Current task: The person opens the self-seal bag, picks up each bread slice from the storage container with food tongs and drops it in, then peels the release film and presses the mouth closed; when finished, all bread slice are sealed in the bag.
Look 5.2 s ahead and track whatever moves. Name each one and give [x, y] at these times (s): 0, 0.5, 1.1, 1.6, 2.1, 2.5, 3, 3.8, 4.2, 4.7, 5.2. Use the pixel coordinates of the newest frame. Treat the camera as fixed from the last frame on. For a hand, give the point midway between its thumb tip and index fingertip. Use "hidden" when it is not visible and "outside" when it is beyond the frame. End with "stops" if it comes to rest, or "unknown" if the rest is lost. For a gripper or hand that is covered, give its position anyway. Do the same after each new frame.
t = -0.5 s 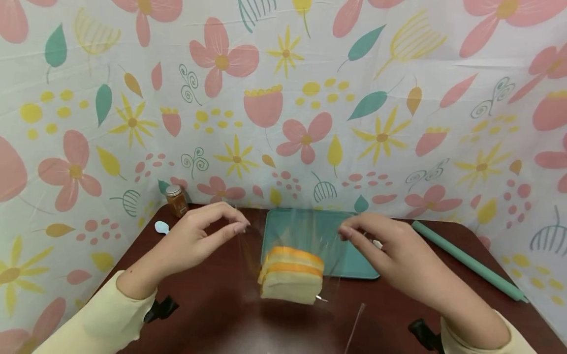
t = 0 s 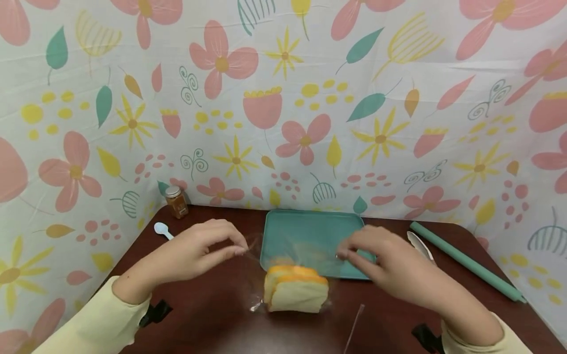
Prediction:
clear self-seal bag with bread slices: [293, 277] [289, 263] [287, 268] [287, 270] [288, 271] [287, 274] [287, 274] [286, 281] stops
left hand: [250, 249] [244, 234] [245, 236] [247, 234] [247, 234] [247, 234] [247, 234] [244, 240] [244, 242] [246, 238] [253, 241]
right hand: [350, 252] [354, 241] [351, 247] [349, 245] [348, 246] [348, 245] [350, 241] [354, 252] [354, 255] [357, 252] [344, 257]

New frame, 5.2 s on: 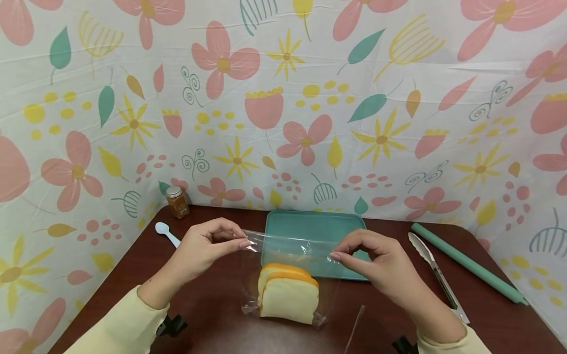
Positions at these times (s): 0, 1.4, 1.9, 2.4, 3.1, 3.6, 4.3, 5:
left hand: [254, 241] [256, 246] [257, 248] [252, 252] [254, 256] [254, 259] [250, 261] [248, 262]
right hand: [345, 257] [332, 256] [325, 254] [278, 246] [267, 255] [284, 259] [319, 261] [344, 264]

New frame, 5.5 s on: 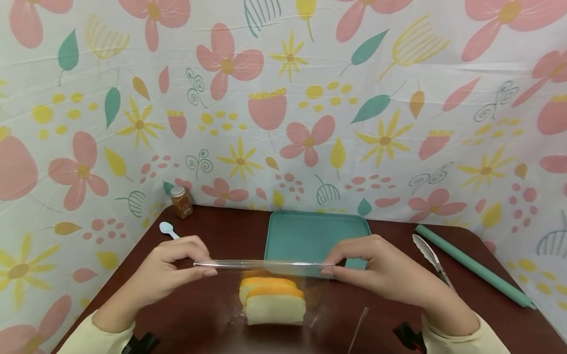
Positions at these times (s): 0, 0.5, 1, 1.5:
clear self-seal bag with bread slices: [270, 294] [232, 303] [226, 294] [225, 279]
left hand: [221, 273] [193, 261] [198, 251] [206, 244]
right hand: [335, 276] [284, 261] [269, 244] [269, 238]

